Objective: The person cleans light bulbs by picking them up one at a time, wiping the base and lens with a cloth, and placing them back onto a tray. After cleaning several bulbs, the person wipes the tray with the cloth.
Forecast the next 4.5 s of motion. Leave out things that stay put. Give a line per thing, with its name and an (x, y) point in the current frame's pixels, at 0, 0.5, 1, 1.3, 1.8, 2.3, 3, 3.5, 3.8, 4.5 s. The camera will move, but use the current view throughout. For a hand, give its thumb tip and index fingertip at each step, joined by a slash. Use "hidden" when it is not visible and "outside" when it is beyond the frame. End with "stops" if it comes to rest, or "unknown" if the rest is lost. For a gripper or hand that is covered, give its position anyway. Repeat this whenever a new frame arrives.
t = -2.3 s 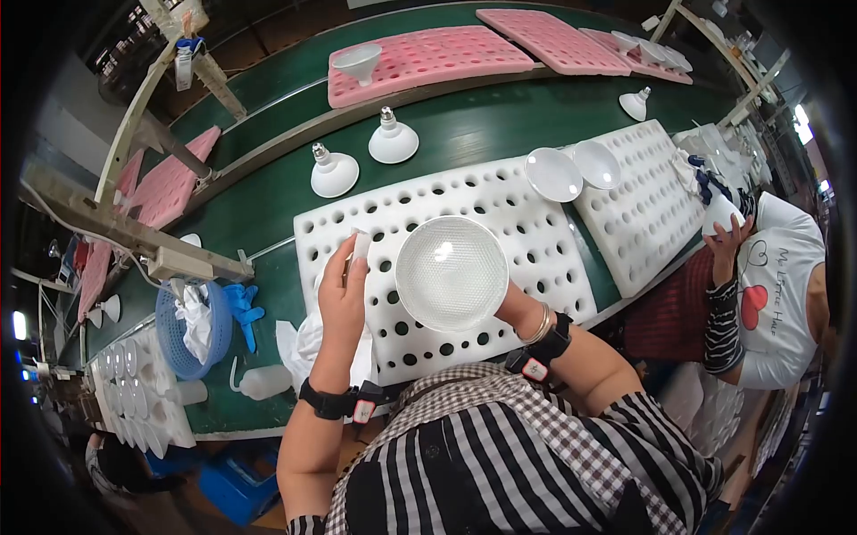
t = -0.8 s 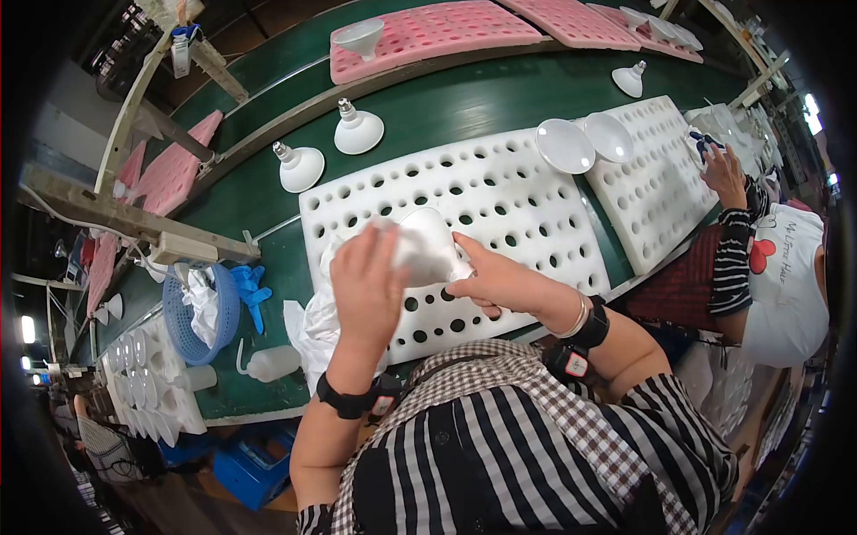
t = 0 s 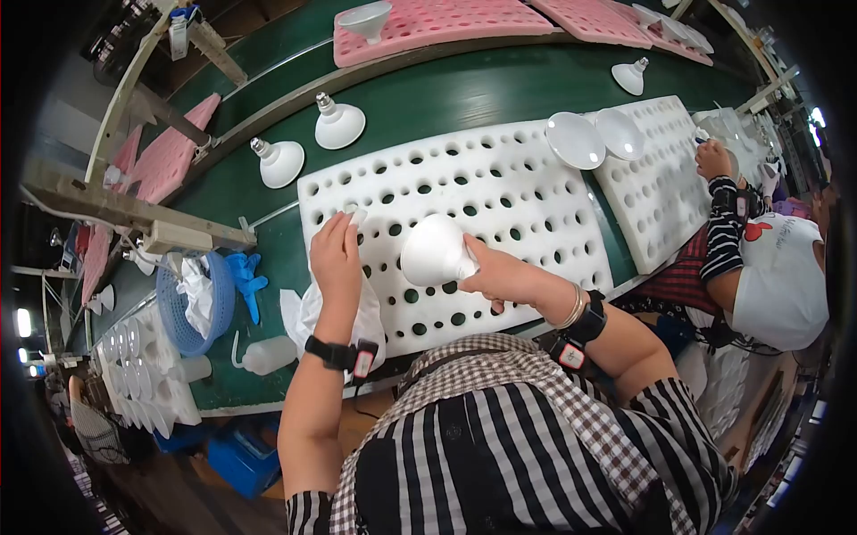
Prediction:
white reflector light bulb: (437, 251) (443, 247) (442, 240) (445, 241) (444, 249) (443, 251) (460, 255) (455, 258) (451, 256) (457, 262)
small white wiping pad: (356, 221) (412, 238) (410, 232) (418, 240) (396, 246) (401, 238) (419, 262) (408, 247) (405, 247) (410, 265)
left hand: (366, 233)/(359, 215) (397, 255)/(400, 233) (410, 263)/(421, 240) (413, 261)/(423, 241) (401, 252)/(391, 231) (414, 246)/(409, 237) (437, 287)/(427, 243) (424, 274)/(416, 226) (419, 274)/(411, 226) (426, 294)/(420, 243)
right hand: (464, 287)/(469, 239) (463, 285)/(463, 248) (457, 277)/(456, 251) (459, 280)/(459, 253) (466, 287)/(461, 256) (460, 293)/(463, 259) (478, 282)/(468, 231) (493, 267)/(462, 213) (486, 269)/(457, 213) (468, 300)/(464, 215)

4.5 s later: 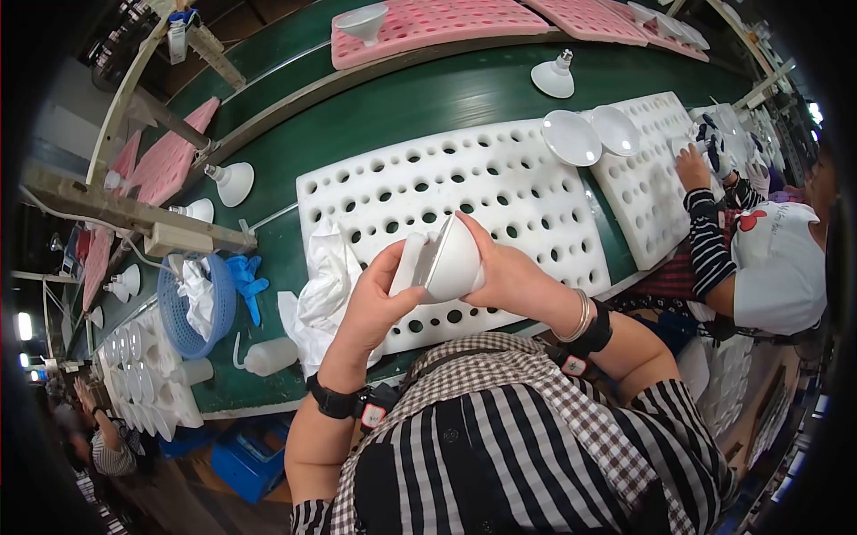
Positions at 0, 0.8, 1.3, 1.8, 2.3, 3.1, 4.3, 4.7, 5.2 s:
white reflector light bulb: (454, 259) (455, 268) (450, 271) (436, 249) (432, 251) (451, 226) (450, 233) (458, 246) (462, 255)
small white wiping pad: (407, 263) (415, 244) (399, 244) (390, 238) (380, 237) (363, 236) (391, 251) (401, 211) (389, 249)
left hand: (423, 292)/(418, 241) (429, 261)/(429, 219) (409, 238)/(417, 224) (414, 244)/(405, 221) (453, 269)/(440, 242) (348, 215)/(368, 204) (385, 210)/(397, 209) (415, 223)/(414, 194) (374, 213)/(402, 204)
right hand: (466, 298)/(460, 213) (491, 282)/(451, 222) (476, 287)/(444, 227) (469, 275)/(457, 226) (447, 263)/(446, 246) (481, 224)/(460, 203) (489, 224)/(461, 205) (503, 209)/(445, 226) (504, 209)/(438, 232)

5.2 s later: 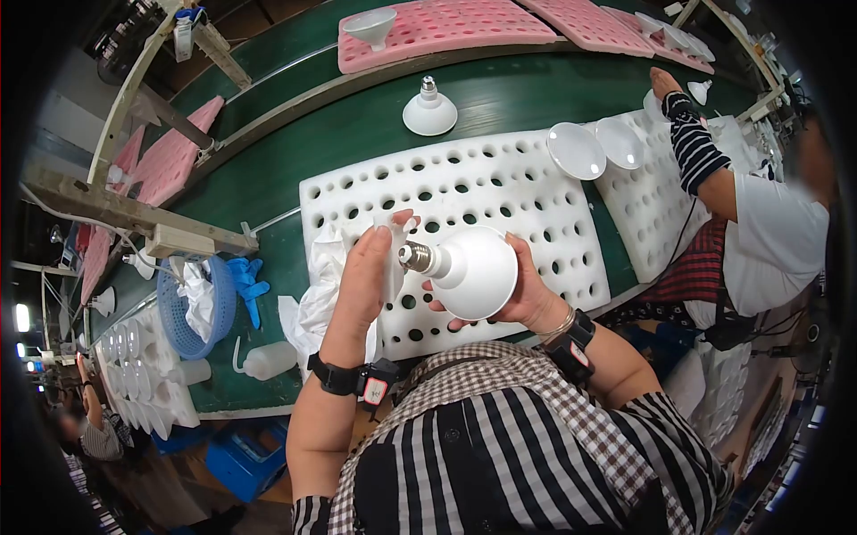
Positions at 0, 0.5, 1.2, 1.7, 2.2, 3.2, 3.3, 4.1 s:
white reflector light bulb: (467, 270) (470, 277) (319, 169) (291, 138) (295, 138) (335, 205) stops
white reflector light bulb: (576, 151) (576, 151) (576, 151) (576, 151) (576, 151) (585, 143) (598, 151) (537, 277)
small white wiping pad: (394, 261) (395, 272) (283, 209) (261, 171) (250, 154) hidden hidden (542, 230)
left hand: (380, 225)/(408, 215) (403, 251)/(419, 231) (275, 173)/(281, 175) (262, 148)/(257, 147) (268, 147)/(254, 143) (413, 304)/(423, 272) (413, 303)/(423, 271) (530, 246)/(542, 224)
right hand: (510, 223)/(442, 244) (509, 226)/(444, 244) (497, 251)/(472, 266) (503, 253)/(481, 260) (504, 250)/(483, 254) (559, 156)/(572, 153) (560, 160)/(568, 154) (520, 291)/(519, 269)

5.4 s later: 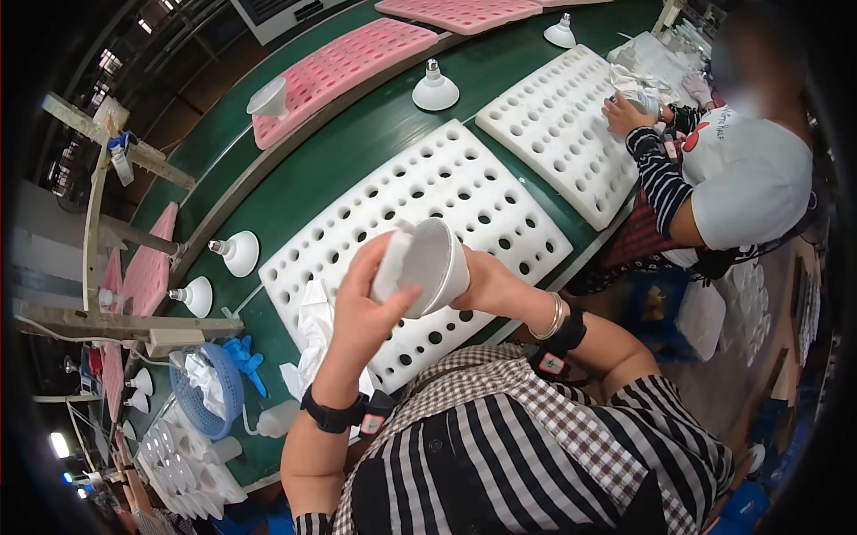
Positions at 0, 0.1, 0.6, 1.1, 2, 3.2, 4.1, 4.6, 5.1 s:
white reflector light bulb: (435, 267) (434, 269) (442, 276) (452, 286) (444, 289) (452, 306) (453, 335) (430, 283) (424, 281)
small white wiping pad: (392, 265) (398, 265) (400, 271) (428, 268) (402, 264) (416, 304) (424, 302) (385, 257) (396, 264)
left hand: (410, 284)/(393, 239) (422, 294)/(403, 241) (421, 300)/(407, 249) (428, 296)/(426, 244) (412, 292)/(408, 247) (426, 329)/(430, 286) (433, 323)/(445, 292) (388, 267)/(389, 244) (398, 275)/(388, 255)
right hand: (447, 305)/(436, 263) (449, 299)/(440, 255) (463, 288)/(455, 255) (465, 298)/(452, 259) (461, 330)/(446, 284) (469, 344)/(452, 325) (473, 365)/(455, 320) (447, 320)/(445, 312) (439, 317)/(442, 313)

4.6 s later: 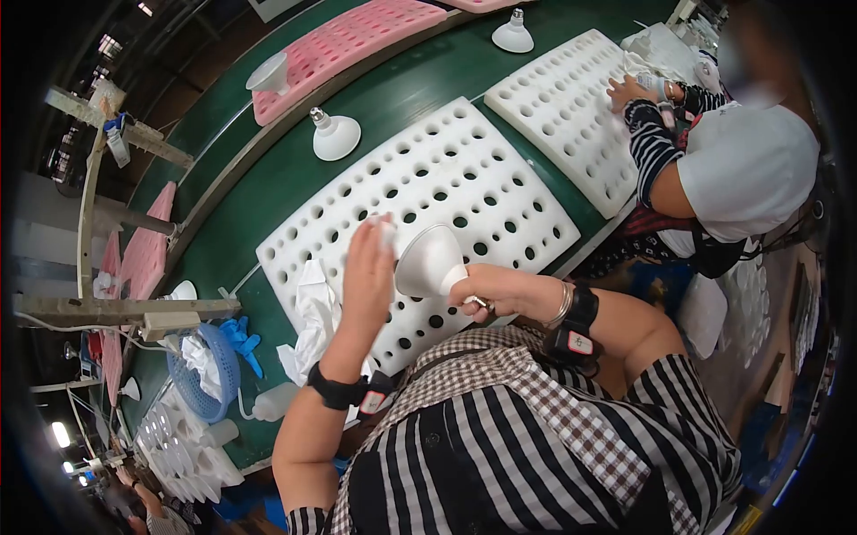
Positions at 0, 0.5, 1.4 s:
left hand: (390, 247)/(392, 223) (400, 256)/(390, 235) (387, 250)/(389, 242)

